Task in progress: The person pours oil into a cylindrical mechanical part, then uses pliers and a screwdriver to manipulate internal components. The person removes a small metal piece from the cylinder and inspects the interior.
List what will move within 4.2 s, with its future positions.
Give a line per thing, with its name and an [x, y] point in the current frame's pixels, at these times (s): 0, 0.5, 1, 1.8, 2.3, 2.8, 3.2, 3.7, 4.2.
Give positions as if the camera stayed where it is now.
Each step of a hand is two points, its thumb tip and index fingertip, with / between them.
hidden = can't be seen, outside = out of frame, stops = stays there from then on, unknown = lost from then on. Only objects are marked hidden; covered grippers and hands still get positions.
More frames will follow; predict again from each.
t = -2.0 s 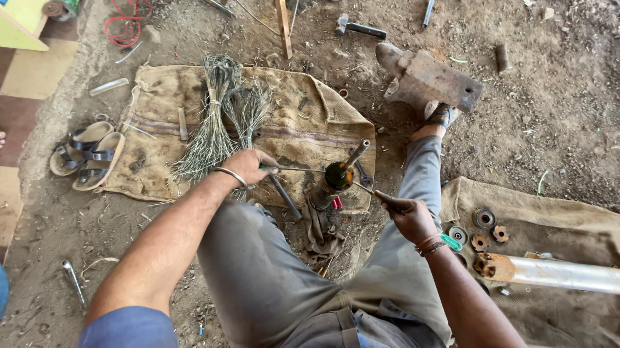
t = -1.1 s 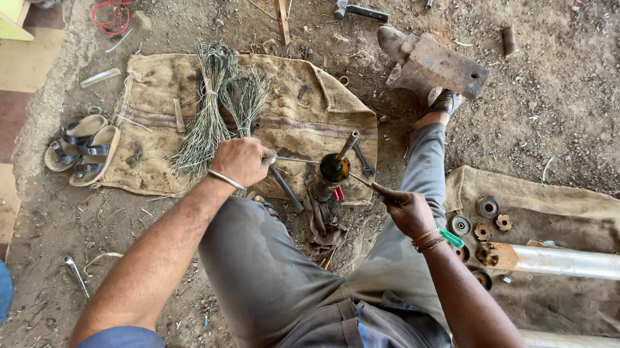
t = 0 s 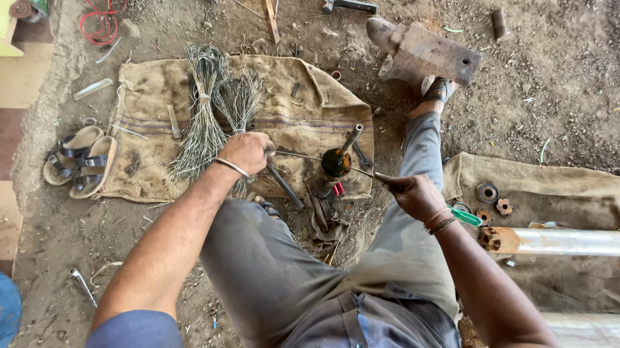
rusty cylindrical pump body with shaft: [332, 169] [322, 178] [328, 169] [322, 170] [324, 170] [320, 163] [331, 171] [337, 181] [339, 174]
green-handled screwdriver with yellow shaft: [412, 193] [393, 198] [393, 195] [406, 190] [388, 172] [386, 171] [398, 190] [403, 208] [388, 200]
green-handled screwdriver with steel shaft: [279, 152] [294, 166] [291, 164] [294, 163] [298, 163] [296, 163] [291, 170] [297, 170] [321, 199]
left hand: [268, 155]/[271, 155] [295, 170]/[296, 170] [291, 169]/[294, 168] [293, 169]/[300, 164] [294, 175]/[306, 167] [292, 170]/[299, 168] [287, 173]/[287, 170] [296, 172]/[296, 162] [325, 200]/[325, 196]
right hand: [388, 187]/[378, 175] [370, 195]/[358, 182] [372, 190]/[363, 177] [383, 181]/[376, 170] [363, 165]/[356, 156] [357, 165]/[349, 156] [372, 184]/[366, 174] [376, 197]/[372, 185] [372, 193]/[369, 181]

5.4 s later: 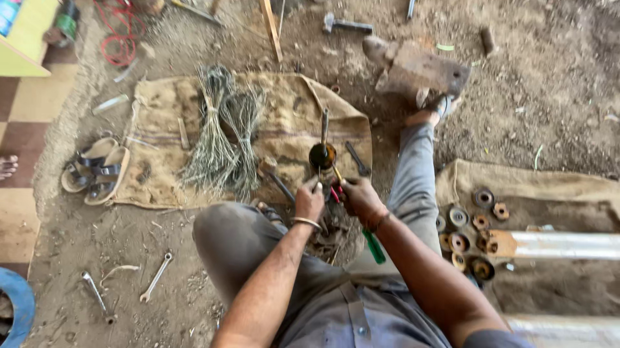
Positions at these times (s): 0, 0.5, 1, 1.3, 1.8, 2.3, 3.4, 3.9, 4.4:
green-handled screwdriver with yellow shaft: [356, 211] [346, 212] [345, 203] [344, 208] [343, 210] [348, 216] [345, 205] [340, 203] [346, 215]
green-handled screwdriver with steel shaft: [318, 184] [316, 183] [313, 181] [315, 179] [317, 186] [319, 189] [307, 186] [310, 178] [296, 144]
left hand: [319, 184]/[317, 179] [318, 182]/[317, 178] [315, 183]/[315, 179] [317, 183]/[316, 180] [318, 181]/[318, 190] [320, 182]/[316, 194] [308, 185]/[311, 194] [311, 175]/[313, 181] [312, 148]/[307, 145]
right hand: [341, 184]/[334, 189] [334, 170]/[330, 182] [335, 173]/[333, 184] [333, 176]/[332, 189] [333, 174]/[330, 186] [335, 179]/[329, 186] [336, 179]/[330, 191] [329, 175]/[331, 192] [337, 187]/[334, 201]

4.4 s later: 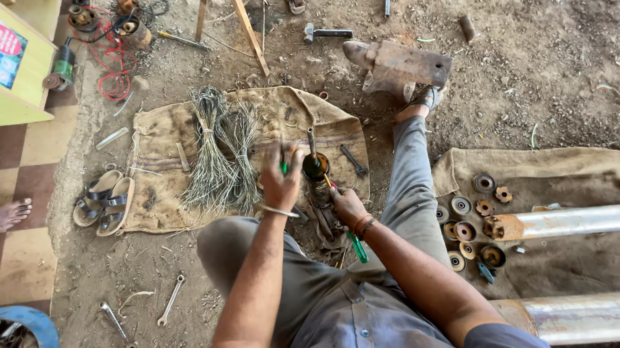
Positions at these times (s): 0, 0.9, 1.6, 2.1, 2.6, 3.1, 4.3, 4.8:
rusty cylindrical pump body with shaft: [317, 174] [320, 174] [308, 172] [310, 160] [318, 123] [318, 133] [312, 153] [311, 161]
green-handled screwdriver with yellow shaft: [343, 214] [336, 219] [360, 228] [383, 180] [372, 175] stops
green-handled screwdriver with steel shaft: [283, 150] [308, 125] [235, 124] [211, 102] [267, 88] [272, 92] [302, 107] [299, 136]
red-handled pliers: [331, 187] [331, 187] [331, 187] [331, 187] [341, 177] [350, 182] [316, 180] [309, 194]
left hand: [298, 152]/[294, 150] [310, 141]/[297, 140] [246, 113]/[247, 112] [234, 112]/[238, 114] [285, 99]/[284, 97] [287, 104]/[286, 103] [309, 124]/[308, 122] [315, 130]/[314, 126]
right hand: [331, 187]/[330, 202] [324, 190]/[325, 202] [353, 224]/[352, 223] [383, 189]/[386, 180] [353, 197]/[351, 181] [345, 194]/[347, 200] [318, 194]/[309, 189] [322, 207]/[308, 194]

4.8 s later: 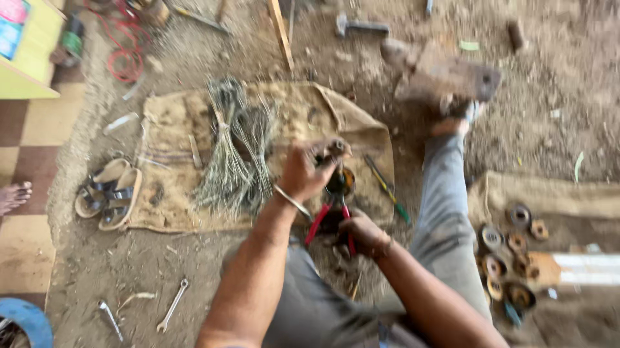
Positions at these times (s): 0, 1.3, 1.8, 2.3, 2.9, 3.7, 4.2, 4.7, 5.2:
rusty cylindrical pump body with shaft: [338, 183] [365, 187] [355, 180] [354, 182] [345, 191] [342, 202] [347, 189] [353, 187] [359, 177]
green-handled screwdriver with steel shaft: [327, 155] [310, 160] [308, 190] [307, 219] stops
red-handled pliers: [332, 218] [373, 223] [361, 215] [361, 219] [355, 212] [366, 230] [383, 215] [378, 221] [373, 206]
left hand: [345, 146]/[344, 140] [321, 165]/[314, 168] [357, 214]/[354, 222] [360, 226]/[366, 223] [357, 206]/[364, 203] [381, 225]/[386, 211] [400, 221]/[403, 209] [402, 226]/[409, 223] [347, 201]/[362, 206]
right hand: [341, 224]/[326, 205] [369, 213]/[354, 207] [356, 206]/[345, 203] [354, 217]/[354, 215] [353, 158]/[347, 151] [380, 176]/[386, 162] [403, 160]/[422, 140] [379, 198]/[395, 177] [385, 190]/[410, 166]

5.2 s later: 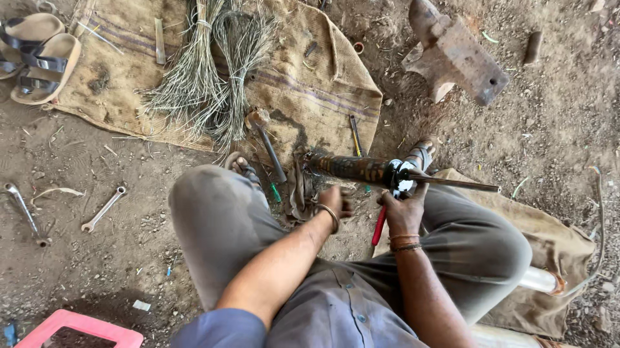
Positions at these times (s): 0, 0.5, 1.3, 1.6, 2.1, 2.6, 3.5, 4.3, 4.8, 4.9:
rusty cylindrical pump body with shaft: [360, 170] [353, 159] [325, 109] [293, 83] [337, 104] [410, 101] [434, 124] [422, 128] [413, 107] [414, 116]
red-handled pliers: [382, 217] [382, 147] [449, 151] [525, 202] [454, 227] [428, 237] [452, 223] [453, 245] [457, 227] [466, 249]
left hand: [335, 187]/[348, 196] [298, 149]/[322, 154] [245, 61]/[262, 65] [205, 8]/[213, 12] [319, 45]/[284, 14] [433, 115]/[417, 77] [445, 136]/[443, 96] [437, 132]/[432, 95] [428, 113]/[422, 73] [432, 107]/[422, 67]
right hand: [385, 194]/[417, 175] [380, 173]/[404, 153] [395, 172]/[416, 150] [363, 184]/[360, 168] [343, 184]/[337, 188] [349, 216]/[340, 219] [360, 209]/[353, 211] [354, 222]/[350, 224] [355, 215]/[347, 219] [356, 221]/[350, 223]

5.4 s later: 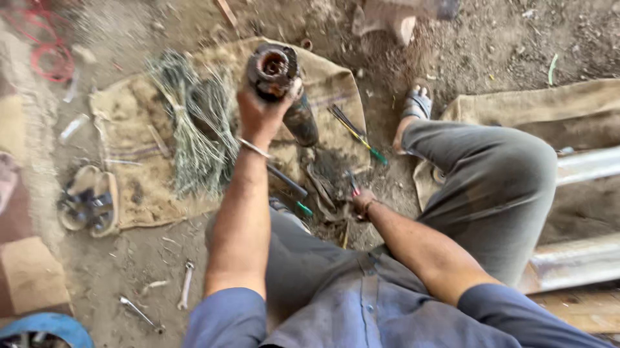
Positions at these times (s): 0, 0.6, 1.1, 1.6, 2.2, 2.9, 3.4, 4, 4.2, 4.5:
rusty cylindrical pump body with shaft: [288, 97] [299, 95] [305, 93] [253, 54] [247, 44] [264, 34] [242, 32] [219, 24] [220, 30] [218, 44]
red-handled pliers: [354, 189] [350, 191] [348, 190] [340, 185] [345, 189] [350, 194] stops
small hammer with rusty head and dark handle: [285, 179] [285, 179] [285, 179] [285, 179] [289, 156] [292, 156] [295, 156] [338, 141] stops
left hand: [297, 82]/[267, 50] [316, 79]/[281, 48] [330, 94]/[300, 59] [265, 42]/[242, 24] [258, 40]/[230, 31] [280, 28]/[250, 21] [250, 20]/[216, 18] [223, 13]/[170, 18] [228, 16]/[183, 17] [232, 26]/[186, 26]
right hand: [358, 191]/[348, 196] [338, 193]/[338, 196] [340, 197]/[343, 202] [338, 192]/[352, 183] [277, 169]/[281, 160] [263, 174]/[266, 168] [289, 163]/[295, 162] [345, 156]/[350, 154] [348, 149]/[349, 146] [346, 161]/[353, 154]

